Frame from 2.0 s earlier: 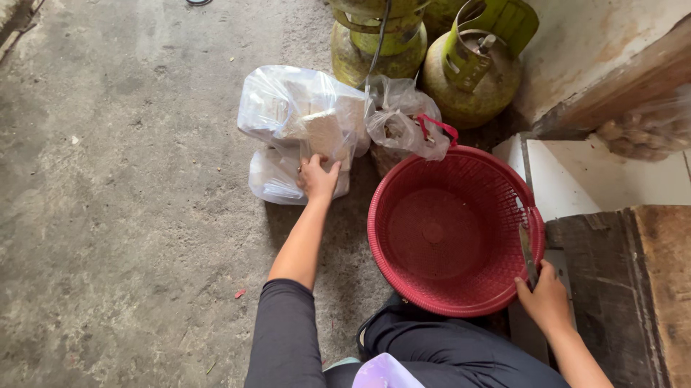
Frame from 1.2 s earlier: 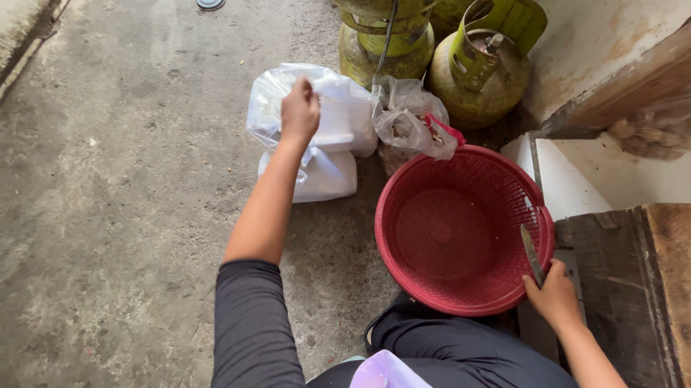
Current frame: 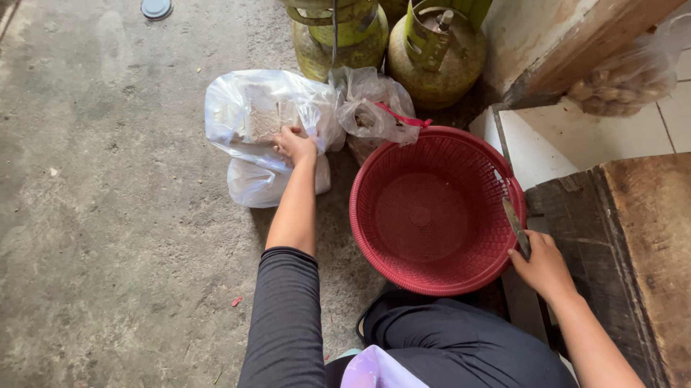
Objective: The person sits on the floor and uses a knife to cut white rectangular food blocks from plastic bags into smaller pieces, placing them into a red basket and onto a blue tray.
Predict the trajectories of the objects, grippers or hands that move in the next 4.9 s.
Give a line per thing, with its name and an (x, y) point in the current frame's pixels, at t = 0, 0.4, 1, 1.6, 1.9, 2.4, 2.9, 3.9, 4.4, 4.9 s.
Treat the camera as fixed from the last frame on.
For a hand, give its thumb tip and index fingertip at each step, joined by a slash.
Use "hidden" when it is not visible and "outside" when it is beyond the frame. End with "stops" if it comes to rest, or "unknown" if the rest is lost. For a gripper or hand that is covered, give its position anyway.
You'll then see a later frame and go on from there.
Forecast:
knife with brown handle: (519, 233) (523, 223) (530, 195) (489, 183) (442, 129) (449, 84) (453, 51) (449, 97) (669, 177) (603, 259)
white tempeh block: (272, 122) (267, 123) (329, 170) (309, 201) (360, 191) (368, 164) (356, 192) (398, 158) (511, 168) (485, 215)
clear plastic bag of scraps: (374, 110) (374, 110) (374, 110) (374, 110) (374, 110) (378, 98) (390, 105) (388, 82) stops
left hand: (316, 133)/(294, 129) (296, 129)/(285, 129) (299, 162)/(307, 160) (272, 157)/(285, 174) (354, 154)/(346, 123) (367, 133)/(372, 119) (368, 155)/(372, 153) (377, 106)/(382, 110) (496, 129)/(486, 129) (502, 167)/(495, 163)
right hand: (511, 251)/(525, 232) (514, 242)/(530, 224) (546, 216)/(532, 201) (466, 236)/(488, 219) (438, 161)/(452, 144) (412, 81)/(417, 77) (442, 78)/(457, 61) (421, 142)/(425, 134) (611, 207)/(659, 154) (605, 265)/(578, 229)

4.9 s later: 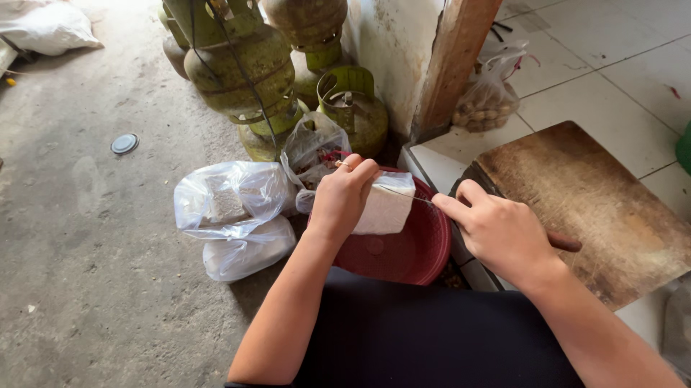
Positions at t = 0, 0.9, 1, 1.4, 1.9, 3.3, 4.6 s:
knife with brown handle: (459, 211) (424, 204) (423, 206) (423, 210) (429, 205) outside (545, 98)
white tempeh block: (381, 208) (360, 213) (362, 213) (363, 217) (356, 211) (350, 184) (256, 251)
large round blue tray: hidden hidden hidden hidden hidden outside (310, 78)
brown woven square pot holder: hidden hidden hidden hidden hidden outside (344, 55)
left hand: (378, 174)/(373, 173) (356, 178)/(353, 180) (358, 179)/(355, 181) (363, 184)/(358, 186) (353, 181)/(346, 183) (322, 168)/(323, 176) (161, 158)/(173, 143)
right hand: (462, 215)/(438, 197) (429, 215)/(406, 192) (430, 215)/(407, 193) (423, 215)/(411, 200) (429, 212)/(424, 206) outside (504, 110)/(528, 93)

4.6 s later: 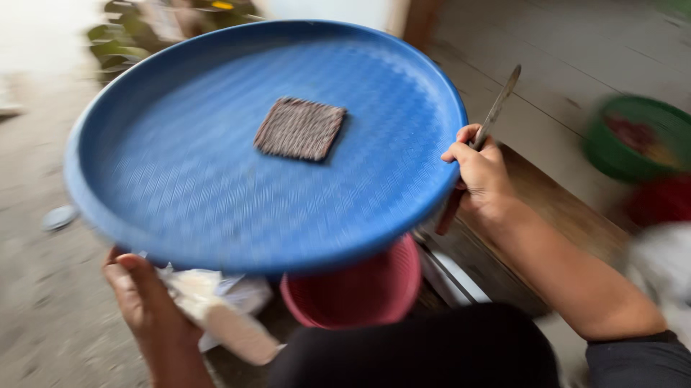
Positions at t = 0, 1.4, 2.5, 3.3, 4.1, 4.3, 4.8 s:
knife with brown handle: (478, 140) (553, 193) (360, 125) (219, 105) (204, 83) (210, 88) (285, 210)
white tempeh block: (240, 332) (316, 255) (223, 308) (248, 312) (228, 321) (226, 316) (266, 262)
large round blue tray: (268, 145) (539, 208) stops
brown woven square pot holder: (300, 128) (524, 207) (345, 164) (194, 133) (148, 66) stops
left hand: (127, 260)/(136, 236) (290, 209)/(296, 214) (187, 306)/(210, 286) (213, 311)/(232, 291) (188, 326)/(205, 310) (186, 323)/(204, 309) (254, 260)/(260, 263)
right hand: (447, 152)/(464, 137) (537, 219)/(557, 207) (357, 147)/(358, 126) (199, 112)/(202, 109) (179, 74)/(191, 72) (187, 78)/(197, 77) (276, 231)/(277, 227)

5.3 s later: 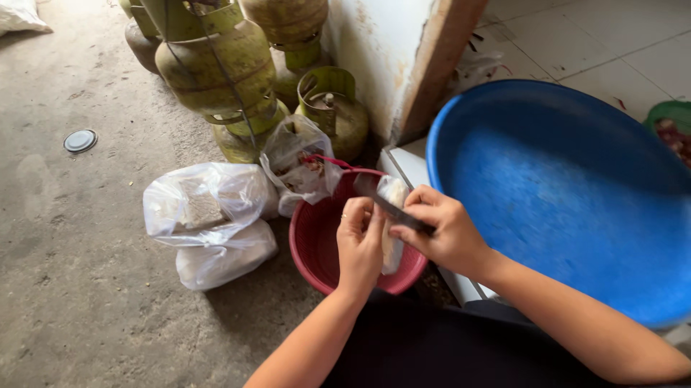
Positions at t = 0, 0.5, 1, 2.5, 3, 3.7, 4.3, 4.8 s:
knife with brown handle: (404, 217) (495, 223) (556, 194) (502, 192) (516, 192) (574, 194) (594, 190) (544, 193)
white tempeh block: (391, 224) (447, 224) (500, 208) (486, 258) (454, 223) (502, 243) (487, 228) (473, 205)
small clear plastic wrapper: hidden (443, 184) (501, 180) (475, 241) (455, 205) (497, 221) (476, 200) (412, 177)
left hand: (382, 206)/(381, 211) (416, 185)/(425, 193) (487, 192)/(495, 192) (469, 214)/(479, 207) (446, 196)/(451, 199) (482, 204)/(490, 213) (458, 199)/(462, 205) (377, 174)/(382, 182)
right hand: (393, 232)/(393, 216) (474, 243)/(479, 243) (505, 214)/(525, 197) (499, 200)/(495, 204) (493, 196)/(481, 198) (537, 197)/(524, 199) (535, 197)/(532, 194) (485, 211)/(499, 192)

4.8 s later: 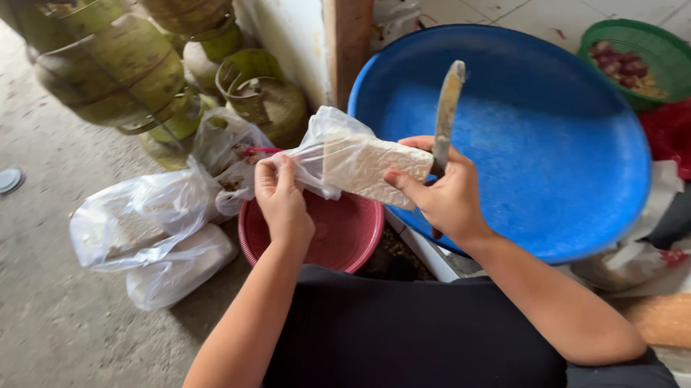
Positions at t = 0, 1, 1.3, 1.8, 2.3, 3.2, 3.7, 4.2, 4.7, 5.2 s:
knife with brown handle: (443, 142) (446, 153) (460, 144) (474, 140) (483, 140) (458, 158) (446, 152) (438, 149) (459, 154) (538, 154)
white tempeh block: (377, 169) (379, 179) (387, 175) (394, 164) (408, 164) (398, 185) (393, 182) (389, 177) (400, 180) (462, 177)
small clear plastic wrapper: (321, 151) (328, 173) (327, 171) (347, 169) (343, 168) (333, 182) (324, 180) (319, 169) (329, 168) (316, 165)
left hand: (282, 155)/(290, 163) (321, 148)/(327, 153) (316, 149)/(316, 143) (357, 170)/(348, 141) (345, 164)/(356, 156) (324, 176)/(332, 173) (337, 193)/(324, 162) (324, 184)/(327, 176) (327, 183)/(335, 169) (303, 169)/(306, 163)
right hand: (389, 173)/(402, 150) (405, 184)/(415, 156) (413, 176)/(423, 150) (419, 165)/(429, 143) (425, 163)/(436, 144) (409, 182)/(416, 163) (399, 174)/(406, 155) (395, 168)/(404, 152) (416, 176)/(421, 160) (487, 168)/(492, 156)

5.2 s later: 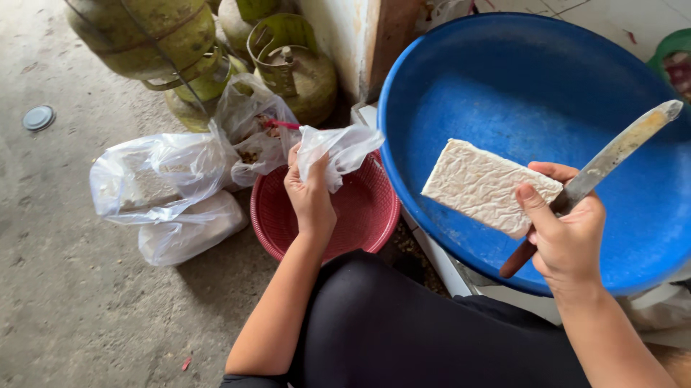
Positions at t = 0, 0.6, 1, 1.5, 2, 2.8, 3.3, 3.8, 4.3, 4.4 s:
knife with brown handle: (586, 180) (563, 170) (504, 169) (474, 169) (495, 186) (455, 164) (453, 178) (451, 194) (449, 210) (445, 211)
white tempeh block: (491, 188) (473, 153) stops
white tempeh block: (149, 186) (149, 186) (149, 186) (149, 186) (152, 183) (136, 177) (292, 158) (378, 180) (368, 191) (364, 192)
small clear plastic wrapper: (337, 151) (350, 177) (318, 183) (262, 134) (246, 137) hidden hidden hidden hidden hidden
left hand: (322, 154)/(327, 148) (344, 176)/(342, 169) (310, 186)/(312, 178) (283, 148)/(260, 139) (149, 190)/(133, 186) (121, 189)/(116, 186) (260, 108)/(256, 104) (383, 123)/(369, 126) (376, 136)/(369, 137) (374, 135)/(364, 137)
right hand: (524, 186)/(531, 172) (531, 166)/(536, 157) (475, 169)/(470, 164) (450, 182)/(441, 176) (477, 187)/(464, 181) (432, 180)/(423, 171) (371, 196)/(362, 171) (439, 192)/(431, 176) (445, 213)/(435, 191) (442, 215)/(431, 195)

